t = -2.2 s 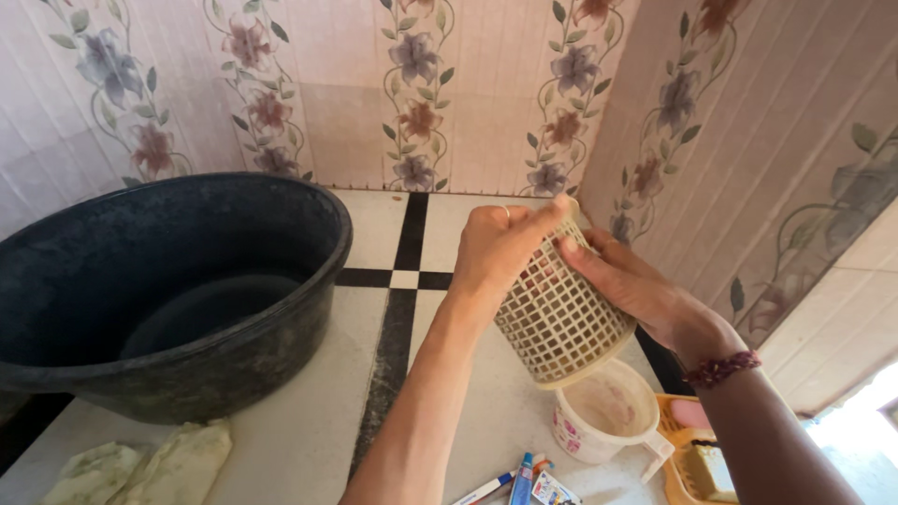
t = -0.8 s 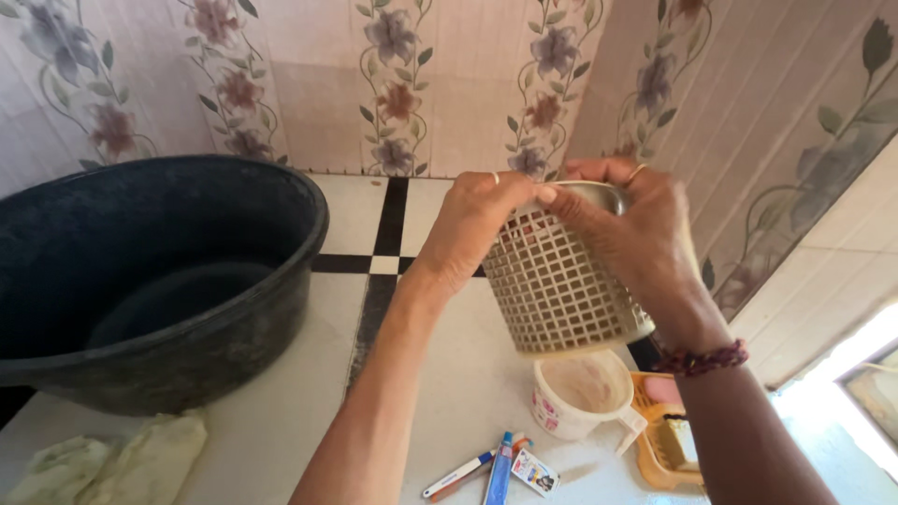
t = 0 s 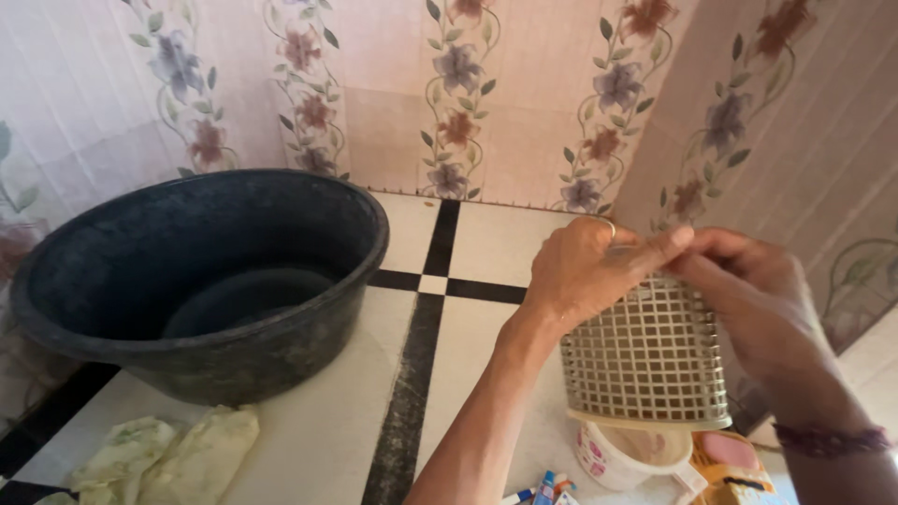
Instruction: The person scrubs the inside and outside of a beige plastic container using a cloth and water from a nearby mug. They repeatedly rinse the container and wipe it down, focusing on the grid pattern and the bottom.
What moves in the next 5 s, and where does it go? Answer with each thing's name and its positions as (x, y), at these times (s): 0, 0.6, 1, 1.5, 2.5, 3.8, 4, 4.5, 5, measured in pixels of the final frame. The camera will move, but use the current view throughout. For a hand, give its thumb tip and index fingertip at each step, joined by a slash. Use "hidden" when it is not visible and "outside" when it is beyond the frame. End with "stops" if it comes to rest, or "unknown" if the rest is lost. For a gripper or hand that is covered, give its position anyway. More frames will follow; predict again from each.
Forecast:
beige perforated plastic container: (645, 344) (631, 345) (638, 291) (656, 277) (657, 295) (681, 348) (708, 350) (710, 347) (667, 333)
left hand: (675, 236)/(630, 287) (645, 214)/(612, 265) (688, 284)/(651, 236) (730, 310)/(715, 231) (697, 316)/(688, 246) (712, 320)/(701, 301) (684, 282)/(675, 303) (688, 288)/(675, 302) (606, 265)/(609, 276)
right hand: (678, 258)/(667, 260) (653, 266)/(642, 287) (698, 256)/(683, 263) (744, 244)/(724, 244) (708, 262)/(684, 257) (705, 344)/(719, 297) (748, 340)/(733, 319) (745, 331)/(714, 323) (674, 393)/(669, 342)

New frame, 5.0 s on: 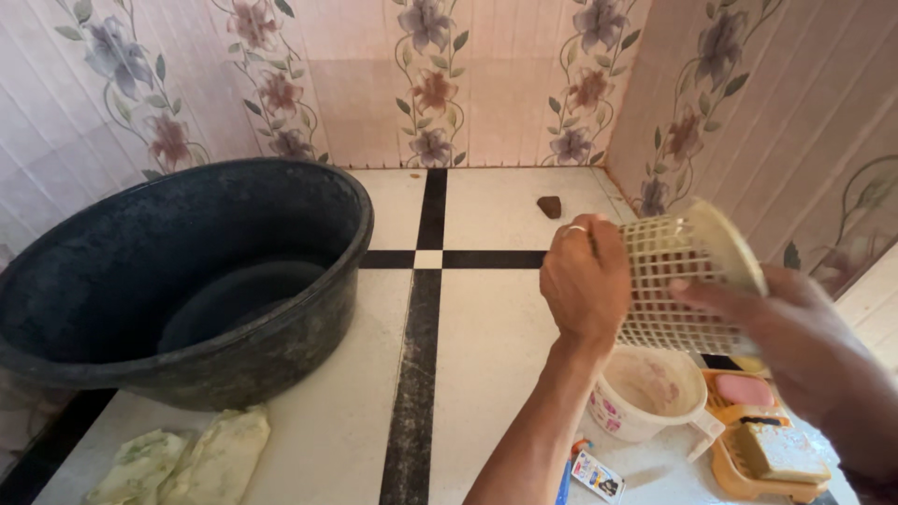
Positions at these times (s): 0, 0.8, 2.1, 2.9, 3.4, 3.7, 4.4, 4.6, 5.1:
beige perforated plastic container: (676, 283) (698, 307) (644, 266) (678, 247) (677, 234) (698, 258) (676, 278) (683, 308) (671, 322)
left hand: (604, 220)/(608, 230) (660, 239)/(657, 247) (586, 209)/(600, 227) (636, 219)/(642, 177) (689, 196)/(626, 177) (698, 224)/(688, 198) (652, 204)/(651, 227) (660, 240)/(645, 239) (640, 220)/(650, 263)
right hand: (688, 346)/(679, 292) (730, 248)/(682, 280) (689, 265)/(682, 260) (707, 258)/(686, 253) (708, 253)/(686, 262) (713, 244)/(693, 250) (709, 282)/(705, 311) (710, 289)/(688, 315) (762, 322)/(731, 332)

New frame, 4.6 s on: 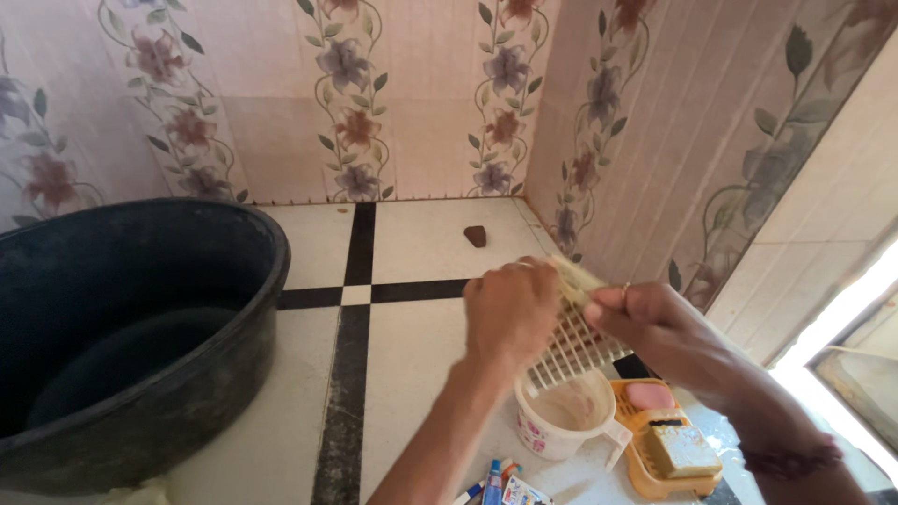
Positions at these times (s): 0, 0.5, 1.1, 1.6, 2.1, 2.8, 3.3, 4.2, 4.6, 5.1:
beige perforated plastic container: (568, 330) (558, 343) (556, 293) (580, 280) (577, 284) (566, 275) (549, 254) (579, 264) (594, 270) (576, 270)
left hand: (546, 270)/(538, 268) (525, 254)/(544, 290) (569, 247)/(540, 243) (574, 263)/(560, 245) (559, 254)/(543, 241) (520, 234)/(530, 257) (497, 241)/(532, 256) (535, 234)/(532, 225) (576, 237)/(575, 228) (570, 228)/(573, 225)
right hand: (585, 312)/(572, 335) (622, 338)/(605, 348) (556, 316)/(555, 303) (564, 300)/(551, 289) (561, 294)/(548, 284) (567, 310)/(548, 298) (578, 294)/(587, 260) (564, 321)/(556, 297) (578, 330)/(570, 309) (572, 336)/(573, 336)

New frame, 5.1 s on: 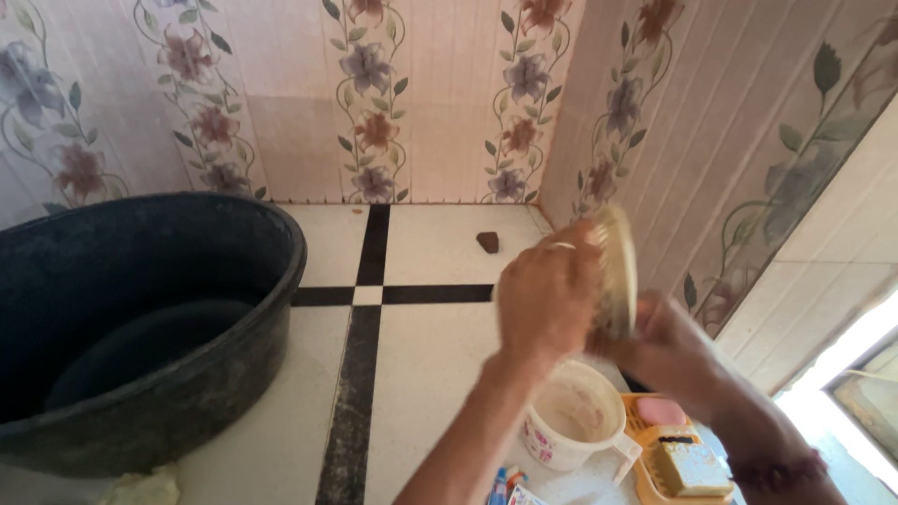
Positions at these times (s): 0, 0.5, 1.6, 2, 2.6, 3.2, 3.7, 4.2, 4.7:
beige perforated plastic container: (589, 281) (581, 268) (560, 280) (590, 327) (615, 330) (584, 352) (577, 329) (526, 360) (479, 394)
left hand: (586, 239)/(587, 236) (575, 256)/(560, 239) (564, 238)/(551, 231) (543, 230)/(564, 248) (604, 256)/(603, 277) (551, 248)/(571, 276) (535, 230)/(545, 276) (547, 280)/(532, 303) (480, 359)/(483, 346)
right hand: (583, 347)/(583, 347) (583, 319)/(574, 306) (562, 334)/(560, 329) (664, 341)/(626, 324) (651, 259)/(627, 272) (552, 317)/(556, 280) (536, 333)/(553, 268) (556, 305)/(540, 312) (587, 425)/(607, 427)

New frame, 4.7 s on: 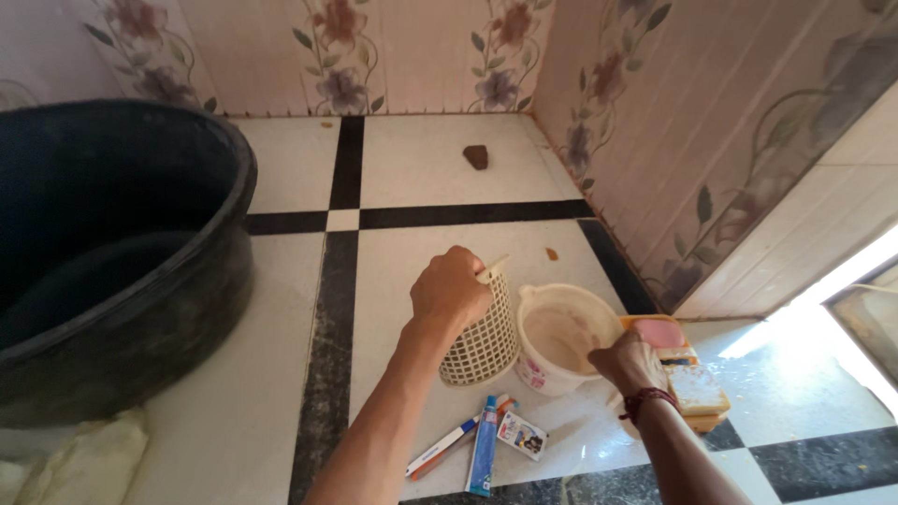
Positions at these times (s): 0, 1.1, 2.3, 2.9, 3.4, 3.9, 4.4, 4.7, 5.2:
beige perforated plastic container: (477, 330) (496, 361) (503, 268) (516, 232) (478, 274) (490, 266) (523, 260) (549, 226) (557, 249)
white plastic mug with pink flowers: (567, 339) (533, 262) (572, 317) (569, 326) (565, 337) stops
left hand: (477, 291)/(480, 276) (503, 320)/(500, 325) (505, 313)/(509, 316) (617, 347)/(616, 333) (492, 191)/(476, 198) (477, 153)/(468, 175) (540, 138)/(508, 190) (530, 103)/(516, 157) (575, 103)/(558, 150)
right hand: (595, 354)/(615, 356) (575, 243)/(585, 210) (584, 267)/(577, 271) (485, 270)/(471, 270) (544, 188)/(529, 182) (500, 203)/(512, 167) (553, 178)/(545, 196) (471, 217)/(518, 133) (515, 233)/(600, 153)

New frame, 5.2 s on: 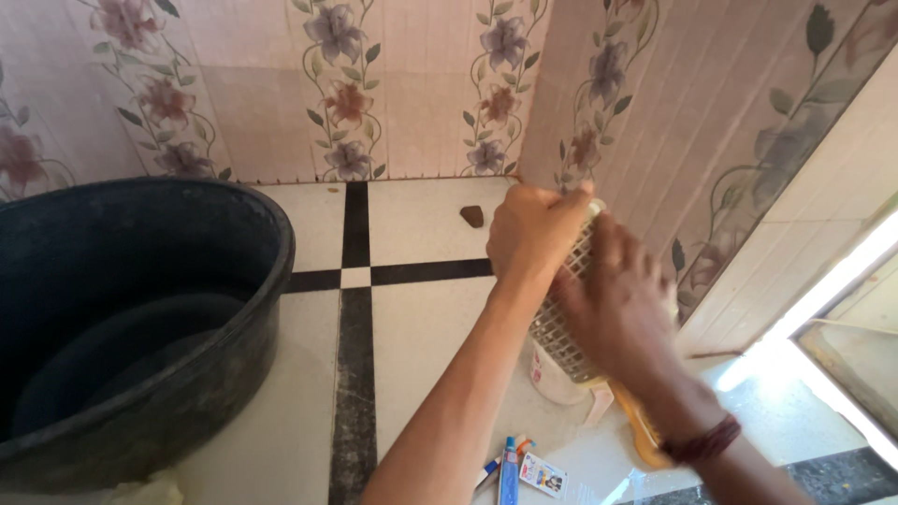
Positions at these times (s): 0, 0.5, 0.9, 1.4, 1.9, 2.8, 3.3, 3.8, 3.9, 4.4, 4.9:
beige perforated plastic container: (582, 297) (583, 296) (563, 291) (561, 254) (514, 267) (506, 220) (505, 232) (532, 245) (532, 242) (521, 243) (547, 242)
left hand: (592, 185)/(575, 218) (610, 186)/(584, 218) (579, 189)/(560, 217) (590, 210)/(559, 219) (523, 163)/(521, 209) (560, 121)/(562, 197) (559, 133)/(556, 204) (555, 168)/(554, 197) (568, 165)/(561, 194) (566, 191)/(554, 209) (567, 181)/(560, 195)
right hand: (545, 285)/(608, 220) (584, 282)/(603, 253) (604, 263)/(565, 276) (547, 292)/(570, 224) (514, 299)/(529, 218) (552, 191)/(554, 167) (546, 231)/(558, 182) (588, 213)/(588, 174) (592, 192)/(575, 173) (580, 196)/(564, 193) (577, 205)/(581, 189)

